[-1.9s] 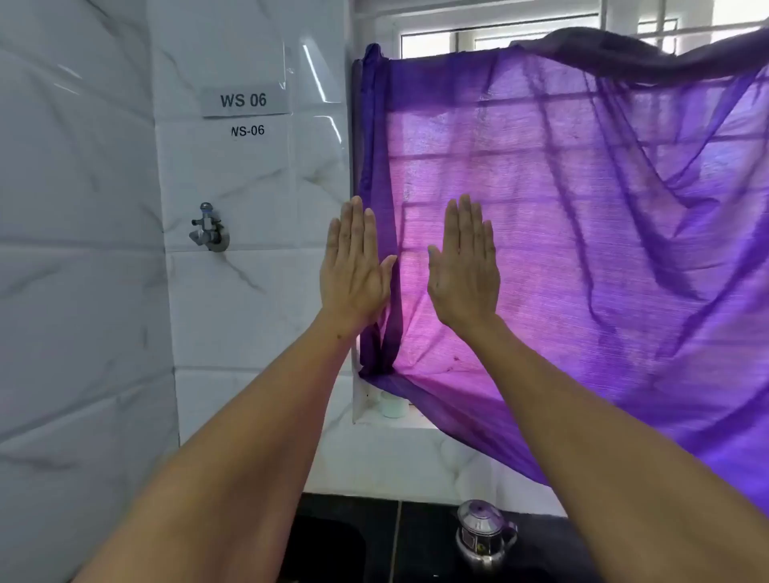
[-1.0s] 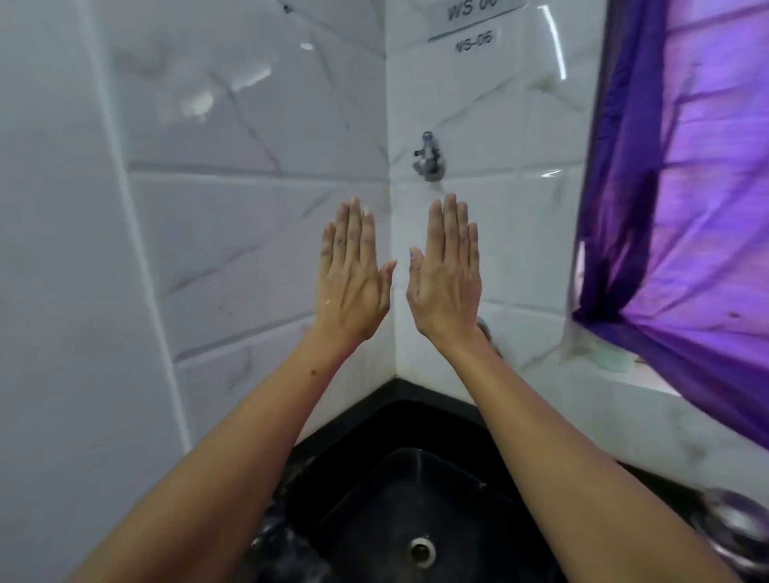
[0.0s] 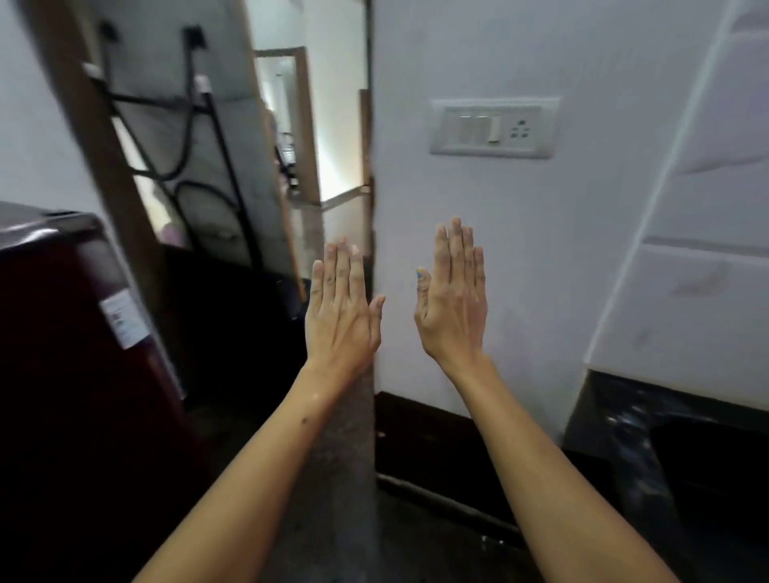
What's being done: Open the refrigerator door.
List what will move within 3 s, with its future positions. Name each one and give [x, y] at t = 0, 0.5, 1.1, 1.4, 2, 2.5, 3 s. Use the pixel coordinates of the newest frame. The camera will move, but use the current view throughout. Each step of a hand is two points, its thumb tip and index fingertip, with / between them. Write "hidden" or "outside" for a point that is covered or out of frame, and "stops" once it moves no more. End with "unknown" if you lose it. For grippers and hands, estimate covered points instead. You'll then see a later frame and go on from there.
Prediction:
maroon refrigerator door: [66, 409] [66, 409] [66, 409] [66, 409] outside outside outside
left hand: [376, 292]/[347, 247] [52, 364]/outside outside outside outside outside outside
right hand: [426, 265]/[446, 227] [128, 302]/[148, 260] outside outside outside outside outside

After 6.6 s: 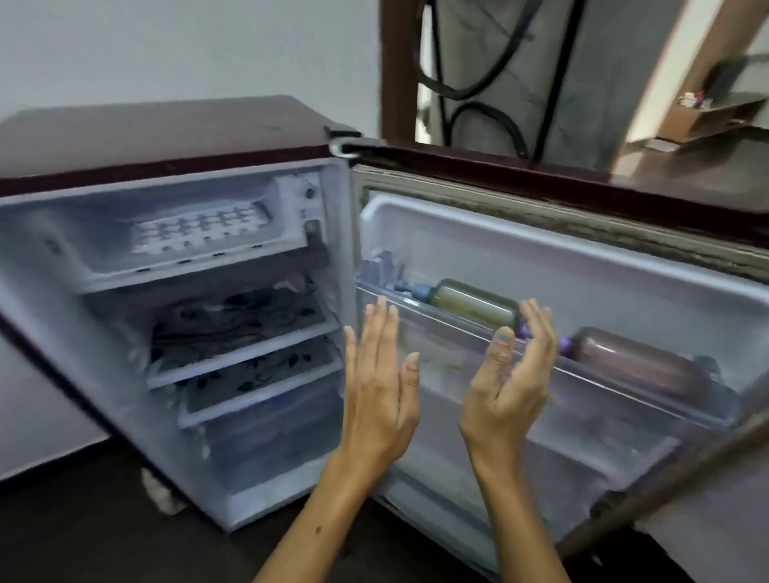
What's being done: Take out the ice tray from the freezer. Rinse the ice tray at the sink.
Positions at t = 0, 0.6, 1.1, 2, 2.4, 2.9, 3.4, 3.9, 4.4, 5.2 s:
white plastic ice tray: [198, 228] [198, 228] [198, 228] [192, 227] [187, 243] [276, 349] [611, 580] outside hidden hidden
left hand: [412, 350]/[394, 302] [139, 280]/[135, 279] [123, 237]/[115, 242] [120, 240]/[122, 237] [101, 259]/[96, 246] [173, 362]/[178, 340] [459, 472]/[472, 452] outside unknown
right hand: [511, 329]/[526, 304] [251, 237]/[263, 246] [242, 198]/[255, 214] [255, 213]/[257, 208] [257, 242]/[263, 228] [351, 354]/[377, 335] outside unknown

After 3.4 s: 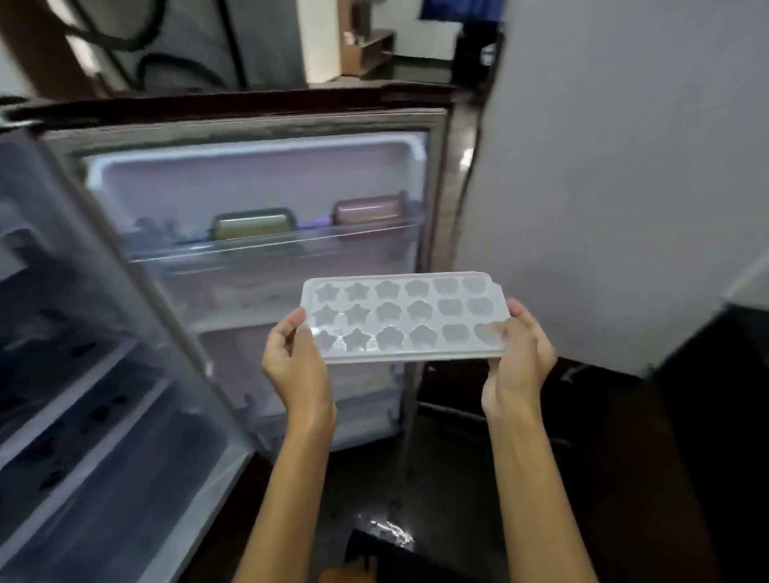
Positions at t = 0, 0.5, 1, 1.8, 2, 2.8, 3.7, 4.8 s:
white plastic ice tray: [404, 317] [662, 323] outside outside outside outside outside outside
left hand: [304, 330]/[304, 310] [561, 292]/[573, 279] outside outside outside outside outside outside
right hand: [493, 328]/[501, 302] outside outside outside outside outside outside outside

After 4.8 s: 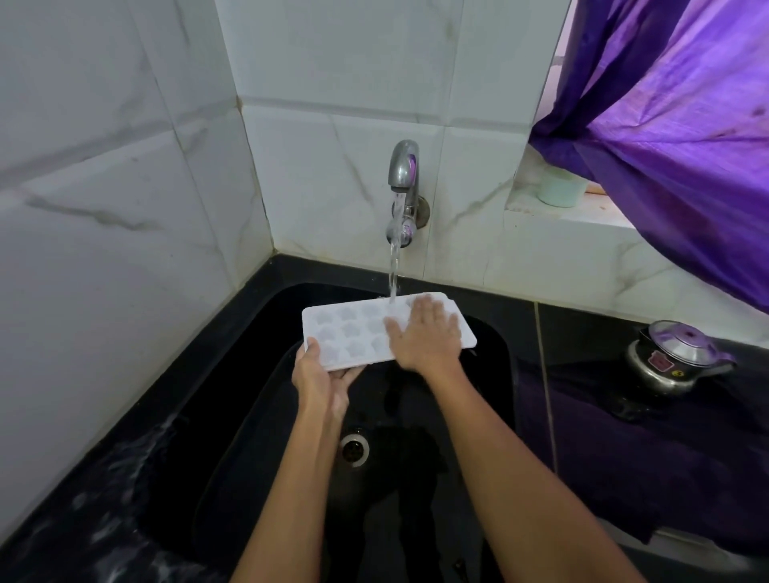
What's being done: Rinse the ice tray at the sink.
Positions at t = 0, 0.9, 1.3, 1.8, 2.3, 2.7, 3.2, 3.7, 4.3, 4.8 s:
white plastic ice tray: [387, 331] [409, 342] [406, 355] [402, 343] [379, 340] [371, 358] [403, 373] [443, 349] [447, 343] [411, 350]
left hand: [316, 339]/[327, 334] [343, 349]/[360, 357] [345, 358]/[358, 353] [331, 340]/[345, 331] [312, 337]/[325, 326] [307, 369]/[330, 362] [331, 353]/[355, 356] [369, 341]/[385, 345] [378, 320]/[385, 327] [339, 335]/[346, 338]
right hand: [391, 319]/[423, 295] [388, 346]/[406, 324] [394, 369]/[387, 356] [407, 324]/[430, 302] [382, 327]/[407, 300] [426, 369]/[418, 340] [438, 341]/[482, 336] [507, 347]/[520, 334] [520, 343]/[529, 340] [482, 340]/[494, 336]

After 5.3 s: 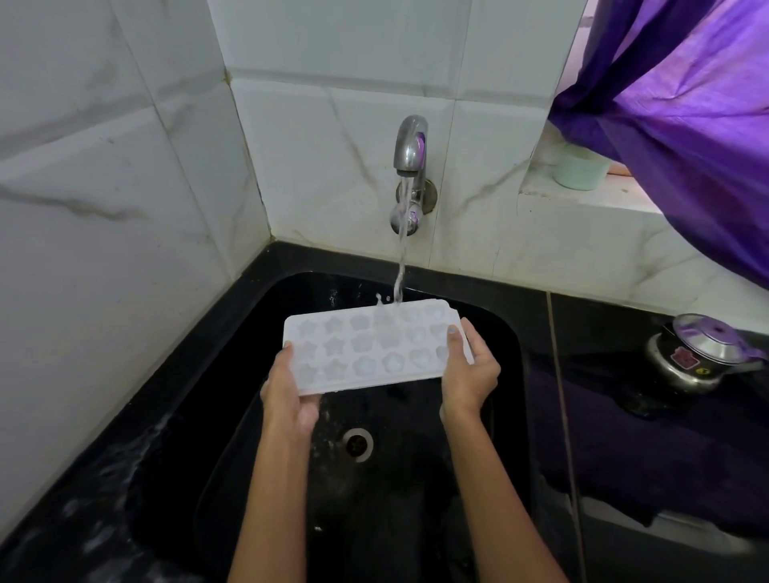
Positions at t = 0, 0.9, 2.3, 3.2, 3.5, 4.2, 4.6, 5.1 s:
white plastic ice tray: [375, 347] [334, 328] [379, 336] [392, 428] [397, 436] [404, 444] [401, 441] [409, 447]
left hand: [299, 341]/[306, 343] [254, 330]/[273, 332] [298, 333]/[308, 329] [276, 425]/[331, 422] [288, 442]/[319, 440] [283, 439]/[322, 444] [279, 439]/[319, 443] [287, 441]/[328, 447]
right hand: [454, 328]/[466, 321] [408, 301]/[419, 294] [410, 229]/[410, 244] [501, 384]/[478, 383] [514, 383]/[486, 384] [505, 408]/[472, 395] [510, 411]/[466, 389] [501, 415]/[476, 400]

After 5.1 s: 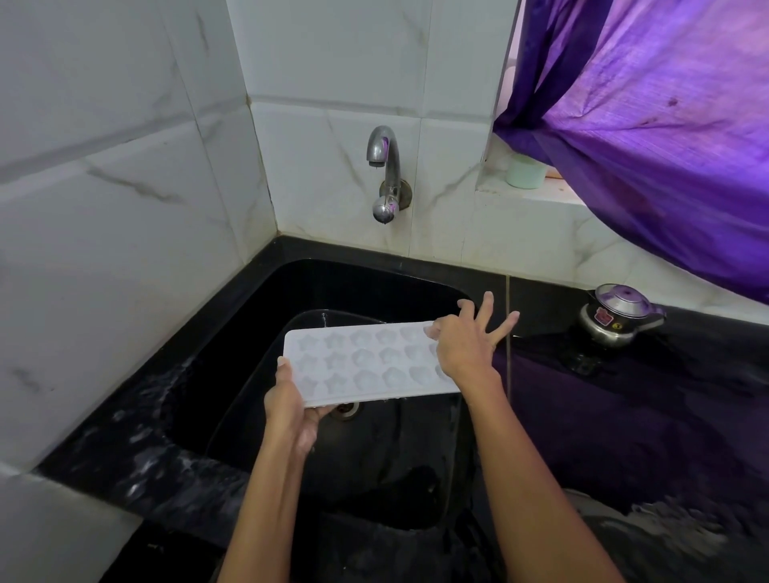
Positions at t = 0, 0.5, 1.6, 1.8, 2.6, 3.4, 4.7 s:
right hand: [450, 348]/[432, 339] [443, 343]/[415, 329] [430, 348]/[407, 337] [435, 345]/[409, 330] [420, 346]/[382, 332] stops

